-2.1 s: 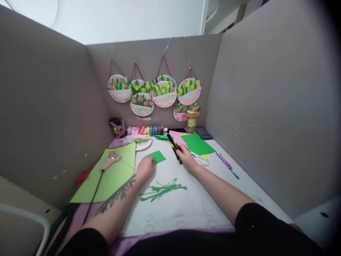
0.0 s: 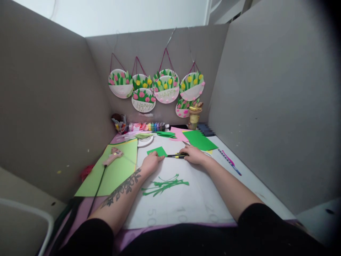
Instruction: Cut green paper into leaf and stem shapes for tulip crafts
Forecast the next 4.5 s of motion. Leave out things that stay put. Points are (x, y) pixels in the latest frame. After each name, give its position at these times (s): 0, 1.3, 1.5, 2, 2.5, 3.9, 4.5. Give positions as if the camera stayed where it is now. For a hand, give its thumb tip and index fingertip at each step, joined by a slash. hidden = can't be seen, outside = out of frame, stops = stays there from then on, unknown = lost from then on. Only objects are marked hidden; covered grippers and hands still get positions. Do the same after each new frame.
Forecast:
left hand: (161, 159)/(164, 157) (159, 161)/(161, 160) (160, 161)/(162, 160) (157, 161)/(161, 160) (154, 161)/(158, 159) (161, 166)/(159, 169) (160, 166)/(159, 170)
right hand: (186, 157)/(179, 154) (183, 157)/(177, 153) (182, 158)/(176, 154) (181, 158)/(174, 155) (181, 159)/(174, 155) (184, 162)/(176, 158) (183, 163)/(176, 160)

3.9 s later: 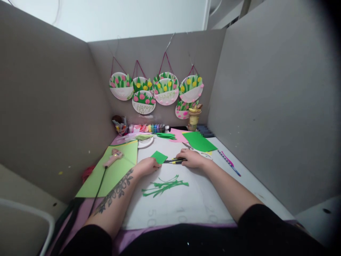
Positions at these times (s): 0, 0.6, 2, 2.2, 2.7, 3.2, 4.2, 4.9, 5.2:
black and yellow utility knife: (175, 161) (174, 162) (173, 165) (173, 165) (172, 165) (172, 166) (170, 168) (170, 168) (168, 170)
right hand: (183, 163)/(176, 159) (183, 164)/(176, 161) (183, 167)/(175, 163) (182, 167)/(175, 164) (181, 168)/(174, 165) (182, 170)/(174, 165) (179, 172)/(172, 168) stops

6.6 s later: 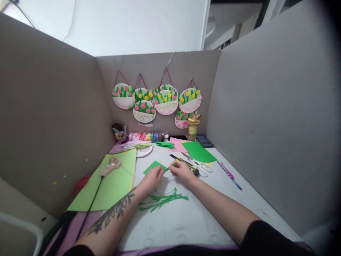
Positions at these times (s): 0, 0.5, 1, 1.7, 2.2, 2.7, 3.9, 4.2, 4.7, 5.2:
narrow green paper strip: (170, 167) (165, 161) (159, 165) (148, 160) (147, 159) (153, 148) (148, 151) (149, 151) stops
white-handled scissors: (199, 165) (199, 165) (199, 165) (196, 163) (197, 158) (182, 156) (171, 172) stops
left hand: (163, 171)/(162, 176) (158, 164)/(158, 168) (164, 166)/(162, 172) (152, 158)/(150, 163) (154, 160)/(150, 161) (159, 149)/(156, 152) (157, 154)/(151, 154) (158, 155)/(152, 155) stops
right hand: (169, 168)/(170, 169) (173, 163)/(175, 166) (167, 170)/(168, 174) (200, 171)/(199, 165) (198, 161)/(201, 163) (180, 165)/(179, 166) (174, 184)/(171, 180) stops

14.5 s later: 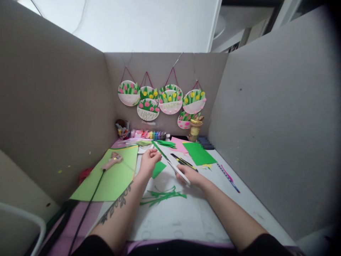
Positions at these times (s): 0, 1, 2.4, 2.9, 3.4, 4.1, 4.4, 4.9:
narrow green paper strip: (159, 151) (161, 152) (161, 154) (162, 155) (163, 157) (164, 159) stops
left hand: (162, 153)/(157, 152) (162, 154)/(160, 157) (161, 153)/(158, 156) (161, 152)/(158, 157) (161, 154)/(159, 157) (162, 155)/(160, 159) stops

